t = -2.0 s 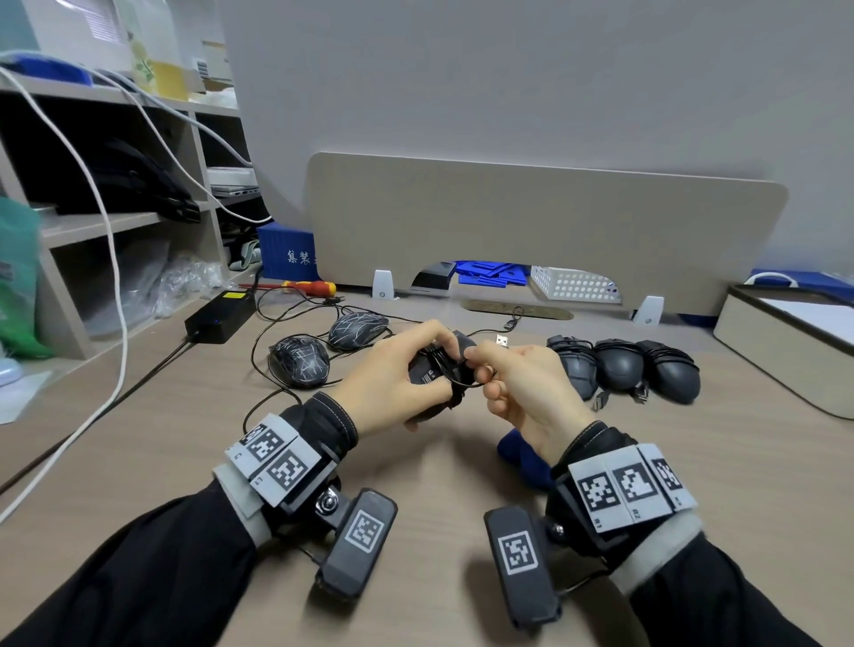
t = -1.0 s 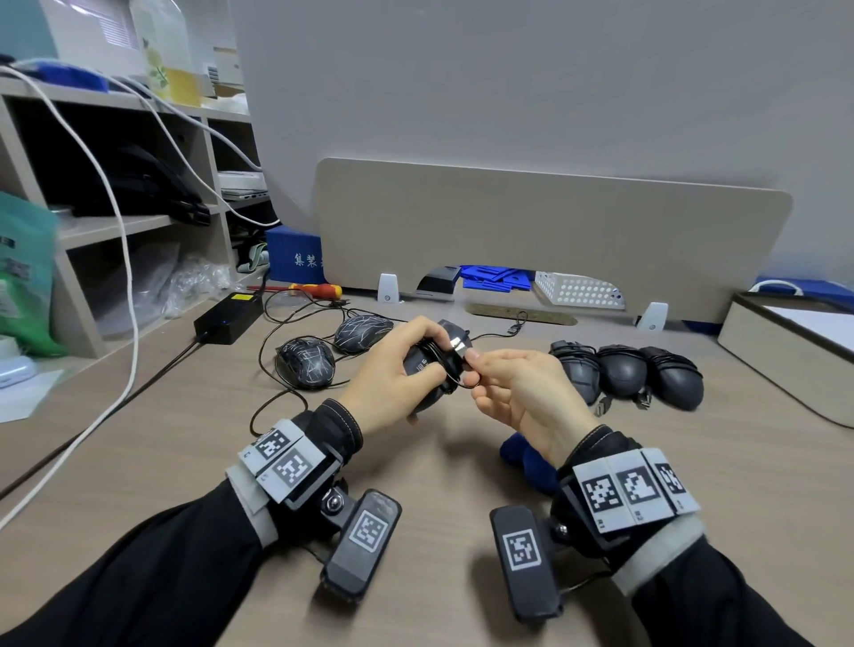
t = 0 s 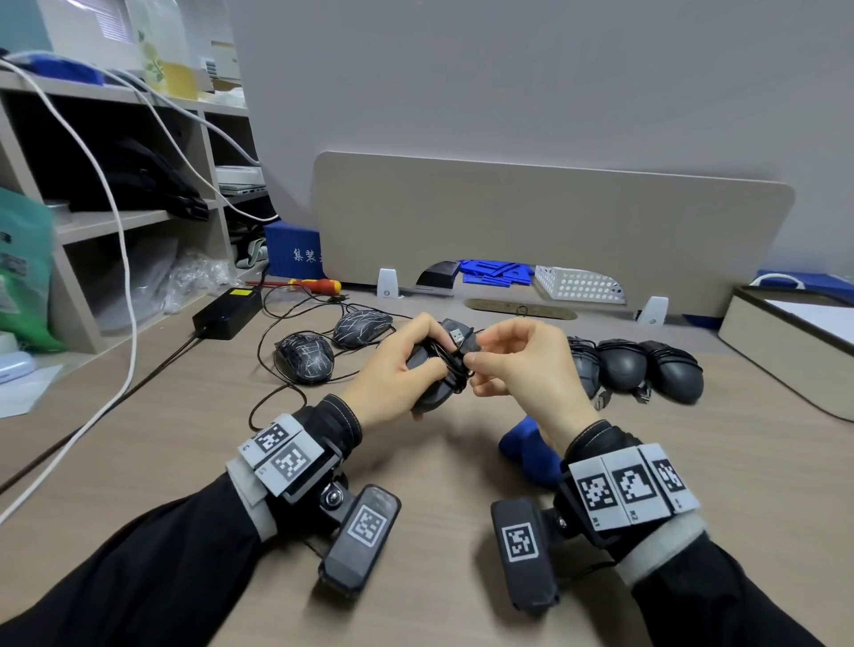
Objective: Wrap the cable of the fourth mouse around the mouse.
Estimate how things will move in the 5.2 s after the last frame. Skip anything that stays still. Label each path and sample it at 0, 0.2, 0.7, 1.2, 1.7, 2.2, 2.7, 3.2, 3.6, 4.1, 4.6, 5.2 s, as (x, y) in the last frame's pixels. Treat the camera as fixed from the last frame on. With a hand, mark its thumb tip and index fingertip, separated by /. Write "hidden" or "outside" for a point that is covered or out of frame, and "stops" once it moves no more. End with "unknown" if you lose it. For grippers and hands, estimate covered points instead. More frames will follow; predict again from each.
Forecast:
black wired mouse: (442, 365) (441, 365) (445, 372) (448, 378) (454, 377) (443, 365) (432, 360) (426, 353) (463, 340) (501, 368) (534, 353) (523, 351)
left hand: (442, 360)/(450, 349) (444, 364)/(455, 350) (447, 370)/(460, 360) (453, 384)/(464, 373) (448, 377)/(455, 360) (441, 365)/(441, 344) (430, 360)/(425, 338) (429, 355)/(425, 355) (457, 361)/(450, 333) (516, 363)/(496, 353) (537, 362)/(529, 328) (350, 349)/(305, 317)
right hand: (469, 361)/(476, 348) (474, 350)/(475, 336) (465, 342)/(453, 318) (468, 352)/(483, 349) (515, 313)/(511, 313) (471, 326)/(486, 347) (441, 388)/(469, 392) (455, 354)/(454, 368) (555, 336)/(549, 339) (601, 348)/(593, 343) (597, 347)/(588, 345) (514, 348)/(504, 350)

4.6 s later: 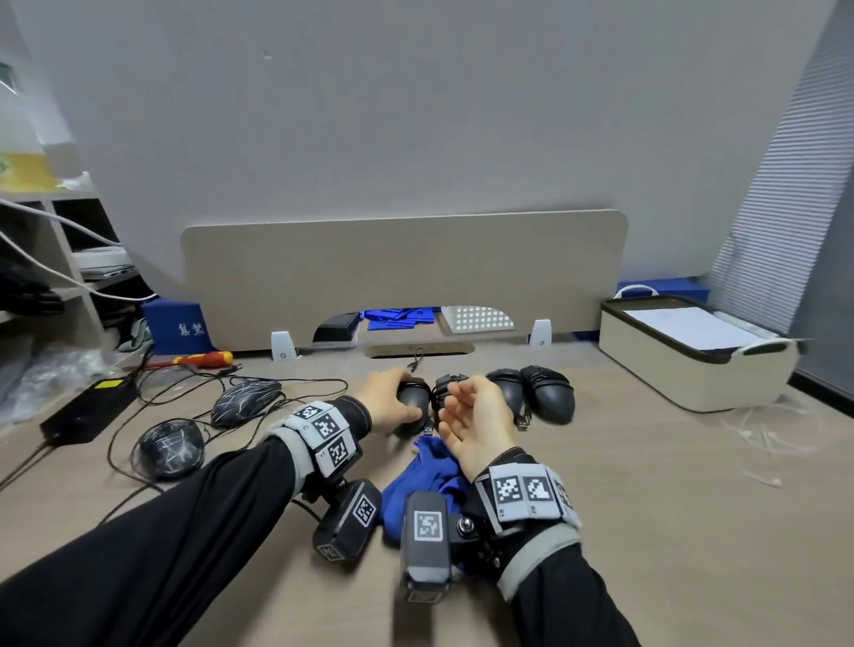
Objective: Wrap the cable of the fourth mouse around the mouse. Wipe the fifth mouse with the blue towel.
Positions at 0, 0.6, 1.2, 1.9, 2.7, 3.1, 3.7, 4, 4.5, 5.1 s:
black mouse with white line pattern: (171, 448) (168, 438) (165, 429) (272, 423) (340, 464) (332, 467) (303, 463) (300, 457) (293, 469) (295, 468)
blue towel: (427, 483) (427, 483) (427, 483) (427, 483) (427, 483) (427, 483) (427, 483) (430, 510) (360, 445) (368, 473)
left hand: (418, 409)/(411, 375) (217, 433)/(167, 406) (181, 407)/(145, 427) (255, 433)/(266, 428) (103, 434)/(103, 434) (220, 447)/(239, 417) (305, 432)/(321, 440) (299, 418)/(322, 427) (286, 407)/(330, 425) (270, 409)/(324, 432)
right hand: (457, 390)/(446, 391) (375, 406)/(364, 411) (370, 413)/(356, 420) (302, 411)/(297, 425) (318, 435)/(304, 460) (316, 437)/(299, 451) (358, 425)/(388, 436) (402, 493)/(403, 480) (313, 407)/(318, 405) (306, 444)/(298, 436)

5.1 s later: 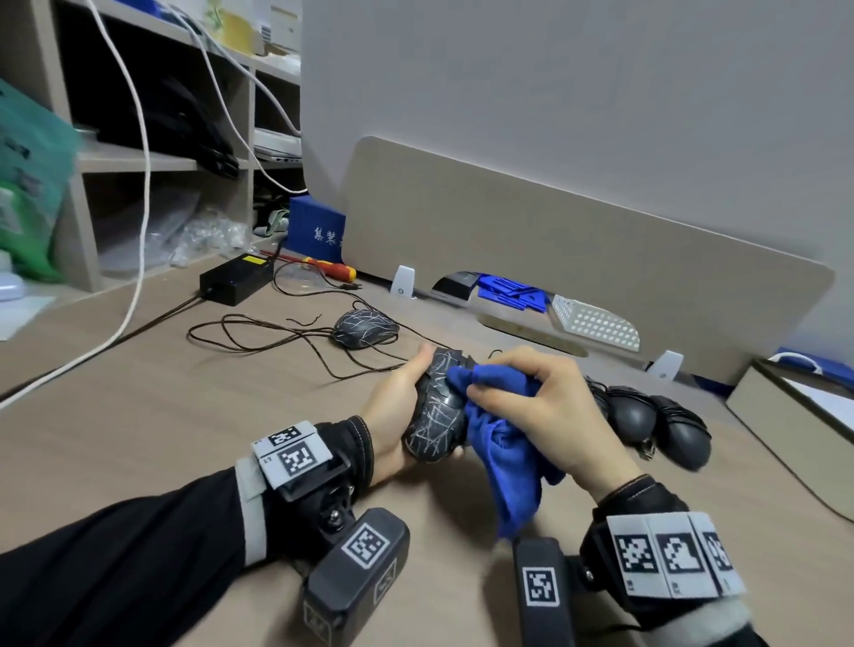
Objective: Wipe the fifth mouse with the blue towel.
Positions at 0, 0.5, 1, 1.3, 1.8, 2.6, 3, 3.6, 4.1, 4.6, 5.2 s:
black mouse with white line pattern: (438, 406) (451, 411) (453, 440) (453, 442) (442, 422) (386, 355) (408, 371) (420, 377) (411, 371) (399, 369) (395, 366)
blue towel: (507, 440) (524, 436) (519, 448) (521, 456) (509, 464) (391, 401) (437, 386) (472, 381) (464, 386) (456, 406) (444, 422)
left hand: (435, 341)/(478, 383) (454, 348)/(495, 387) (475, 380)/(502, 409) (474, 381)/(500, 414) (449, 363)/(490, 393) (374, 319)/(410, 338) (396, 325)/(426, 341) (414, 326)/(447, 348) (400, 324)/(434, 340) (389, 337)/(413, 353) (387, 337)/(419, 344)
right hand: (471, 389)/(473, 379) (496, 381)/(493, 376) (491, 387)/(485, 378) (487, 394)/(479, 387) (464, 408)/(459, 405) (388, 375)/(384, 364) (433, 348)/(426, 342) (452, 344)/(444, 337) (432, 355)/(432, 350) (423, 379)/(417, 375) (411, 404)/(402, 393)

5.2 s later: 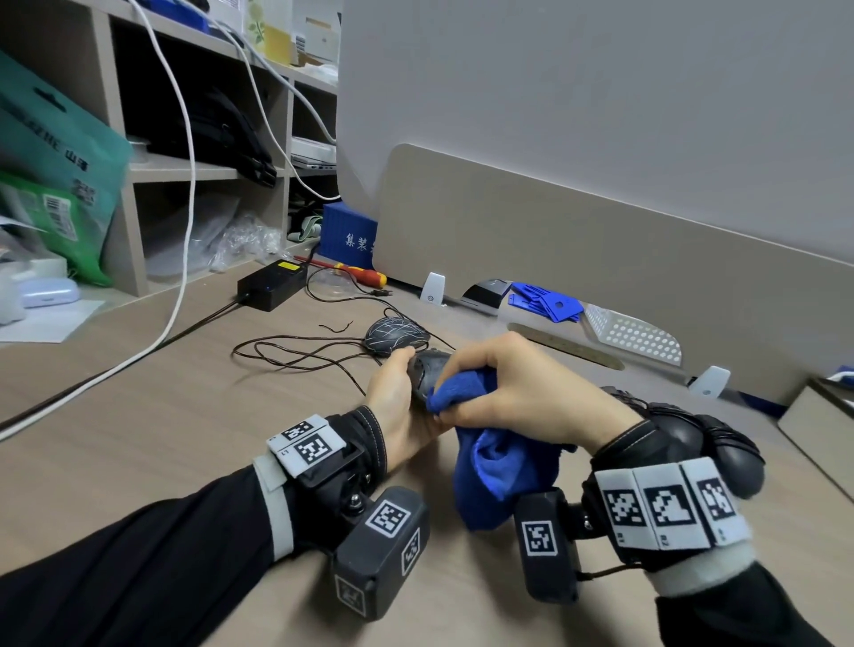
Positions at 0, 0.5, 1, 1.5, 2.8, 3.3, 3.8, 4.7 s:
black mouse with white line pattern: (428, 378) (445, 382) (449, 392) (447, 377) (425, 376) (427, 362) (462, 368) (461, 370)
blue towel: (499, 454) (524, 454) (505, 426) (509, 452) (503, 444) (482, 452) (498, 393) (549, 364)
left hand: (421, 347)/(453, 355) (421, 344)/(459, 360) (443, 353)/(452, 358) (435, 346)/(449, 348) (420, 346)/(442, 353) (425, 320)/(468, 358) (461, 339)/(486, 347) (448, 340)/(488, 374)
right hand: (448, 420)/(439, 409) (471, 424)/(464, 415) (457, 383)/(458, 381) (456, 409)/(454, 402) (467, 405)/(462, 390) (448, 392)/(452, 379) (502, 335)/(497, 327) (562, 305)/(556, 293)

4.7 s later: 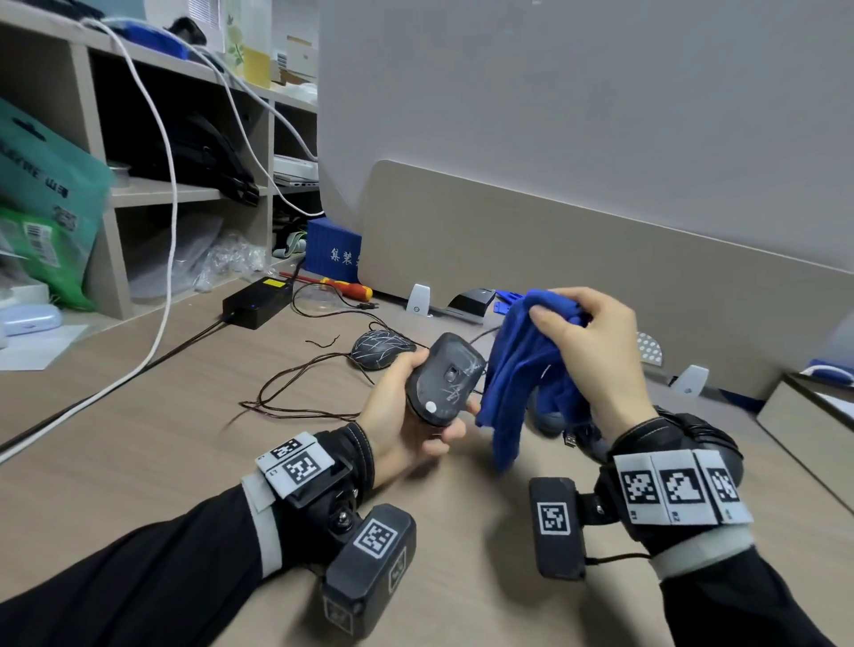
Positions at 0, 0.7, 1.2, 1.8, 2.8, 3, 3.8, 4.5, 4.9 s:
black mouse with white line pattern: (444, 380) (441, 393) (432, 386) (417, 384) (421, 364) (418, 380) stops
blue towel: (528, 371) (497, 395) (493, 427) (479, 439) (458, 454) (483, 471) (464, 463) (487, 473) (487, 476)
left hand: (430, 351)/(470, 383) (431, 332)/(480, 379) (419, 325)/(467, 367) (406, 334)/(452, 362) (411, 335)/(460, 378) (407, 339)/(448, 367) (408, 343)/(451, 380) (410, 345)/(457, 374) (402, 341)/(446, 365)
right hand: (538, 313)/(532, 302) (465, 356)/(462, 348) (461, 355)/(467, 346) (435, 384)/(438, 380) (398, 397)/(434, 391) (415, 436)/(436, 409) (397, 413)/(452, 402) (427, 416)/(448, 401) (436, 428)/(446, 403)

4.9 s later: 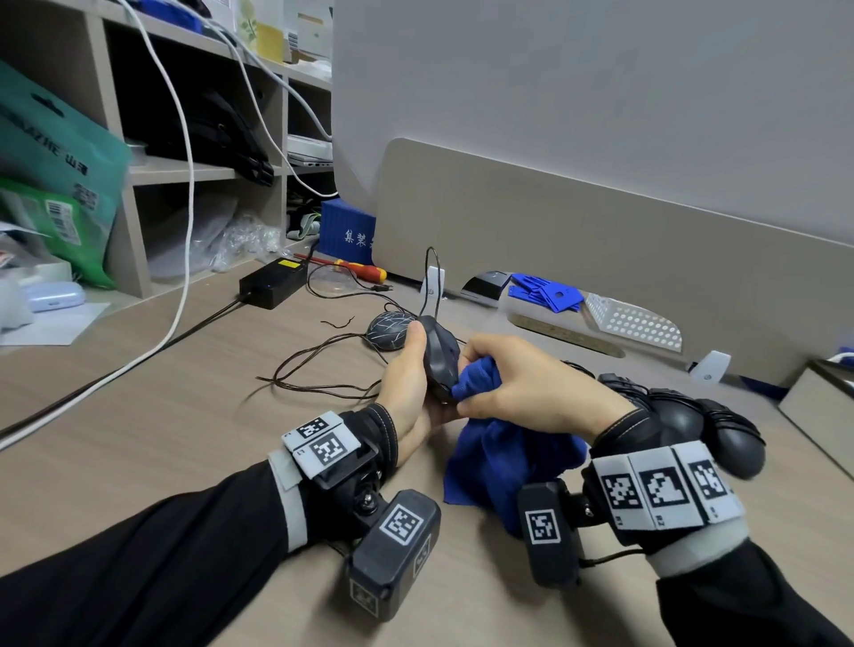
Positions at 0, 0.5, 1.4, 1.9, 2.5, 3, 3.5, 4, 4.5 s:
blue towel: (504, 455) (500, 452) (499, 450) (502, 420) (489, 433) (486, 430) (539, 374) (502, 401) (506, 410)
left hand: (418, 321)/(462, 345) (419, 321)/(466, 347) (424, 318)/(454, 332) (434, 329)/(456, 348) (462, 333)/(467, 355) (468, 327)/(470, 352) (445, 328)/(477, 353) stops
right hand: (453, 407)/(464, 382) (444, 402)/(458, 381) (446, 397)/(468, 382) (462, 362)/(465, 341) (436, 395)/(474, 362) (454, 355)/(486, 359) (539, 293)/(550, 295) (468, 347)/(466, 338) (460, 359)/(457, 350)

